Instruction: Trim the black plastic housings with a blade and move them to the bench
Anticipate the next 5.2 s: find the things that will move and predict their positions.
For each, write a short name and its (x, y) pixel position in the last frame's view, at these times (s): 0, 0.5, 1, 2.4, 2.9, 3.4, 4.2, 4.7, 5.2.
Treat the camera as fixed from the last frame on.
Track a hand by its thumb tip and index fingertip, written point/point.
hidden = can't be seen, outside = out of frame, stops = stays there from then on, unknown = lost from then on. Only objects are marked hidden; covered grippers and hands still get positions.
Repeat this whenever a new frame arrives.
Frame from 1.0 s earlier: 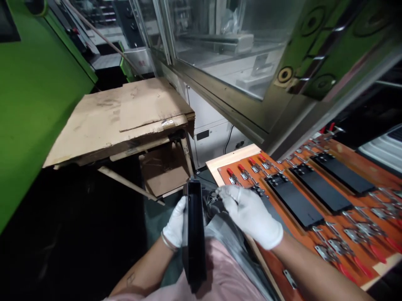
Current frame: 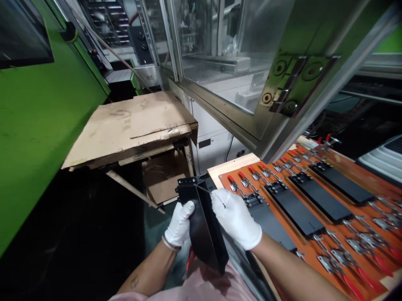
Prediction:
black plastic housing: (205, 224) (193, 213) (202, 235) (184, 185) (183, 185) (183, 185) (191, 188) (190, 188) (204, 204)
thin metal trimming blade: (207, 191) (206, 235) (218, 176) (218, 205) (216, 212) (221, 206) (225, 207) (219, 211) (222, 240)
left hand: (193, 202)/(192, 199) (184, 189)/(192, 190) (198, 202)/(202, 203) (161, 173)/(175, 169) (160, 176)/(173, 169) (162, 174)/(175, 170) (170, 176)/(182, 172) (170, 178)/(182, 173) (197, 177)/(208, 183)
right hand: (213, 195)/(218, 209) (223, 234)/(218, 243) (225, 182)/(223, 190) (226, 213)/(221, 213) (229, 219)/(221, 221) (231, 216)/(224, 217) (233, 216)/(226, 216) (232, 219)/(226, 218) (246, 244)/(235, 251)

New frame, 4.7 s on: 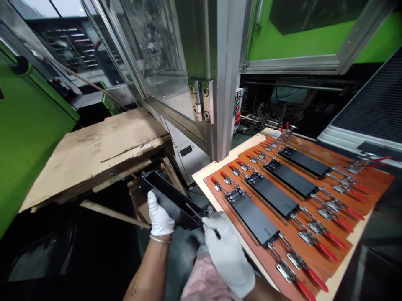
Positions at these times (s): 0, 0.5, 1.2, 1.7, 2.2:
black plastic housing: (171, 200) (184, 212) (198, 228) (188, 229) hidden
thin metal trimming blade: (197, 215) (200, 243) (202, 195) (204, 185) (195, 218)
left hand: (149, 194)/(160, 186) (173, 188)/(185, 191) (190, 194)/(198, 197) (179, 196)/(190, 211) unknown
right hand: (210, 220)/(204, 221) (221, 240)/(211, 251) (218, 196)/(213, 202) (203, 197)/(198, 185) (199, 208)/(188, 195)

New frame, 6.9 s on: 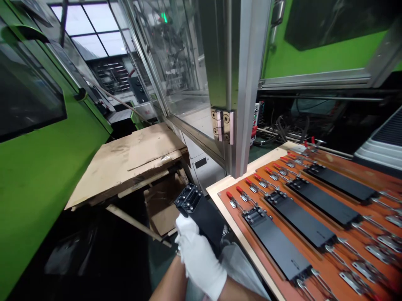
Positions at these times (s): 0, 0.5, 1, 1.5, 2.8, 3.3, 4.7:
black plastic housing: hidden hidden (196, 229) (198, 224) (202, 217) (202, 222) (206, 221)
thin metal trimming blade: hidden (203, 209) (206, 208) (199, 214) (194, 220) (202, 209) (210, 203)

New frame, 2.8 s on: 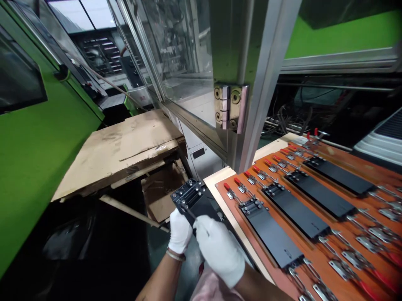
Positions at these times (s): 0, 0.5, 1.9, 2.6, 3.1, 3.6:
black plastic housing: (198, 211) (198, 215) (202, 214) (202, 208) (192, 197) (185, 188)
thin metal trimming blade: (190, 214) (199, 202) (206, 197) (194, 205) (181, 221) (195, 213)
right hand: (202, 221)/(196, 230) (206, 214)/(199, 221) (215, 202)/(208, 210) (207, 211)/(199, 220) (195, 224)/(186, 229) (200, 229)/(194, 237)

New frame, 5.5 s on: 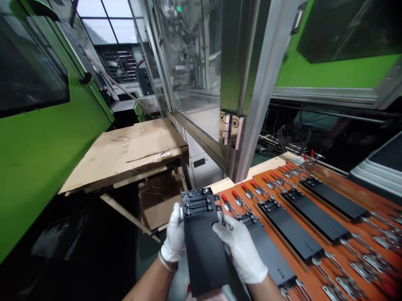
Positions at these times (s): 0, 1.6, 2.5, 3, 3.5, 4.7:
black plastic housing: (203, 241) (178, 192) (183, 198) (182, 196) (181, 195) (193, 220)
thin metal trimming blade: (222, 216) hidden (196, 205) (184, 219) (164, 232) (197, 201)
left hand: (181, 206)/(201, 203) (179, 197)/(173, 185) (182, 207)/(177, 194) (186, 205)/(180, 195) (189, 203)/(178, 194) (193, 208)/(188, 199)

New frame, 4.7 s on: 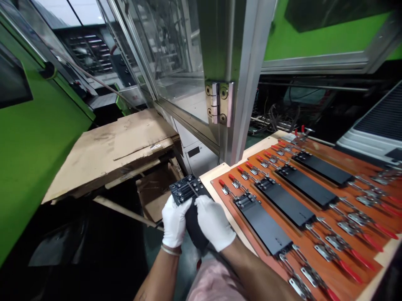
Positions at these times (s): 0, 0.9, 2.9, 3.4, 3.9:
black plastic housing: (192, 209) (191, 199) (187, 208) (190, 209) (178, 194)
thin metal trimming blade: (194, 191) (188, 195) (224, 204) (226, 208) (233, 207)
left hand: (191, 198)/(185, 190) (191, 197)/(184, 189) (160, 196)/(195, 179) unknown
right hand: (200, 202)/(196, 206) (199, 201)/(194, 207) (212, 215)/(211, 220) (212, 219)/(207, 221) (232, 209)/(225, 213)

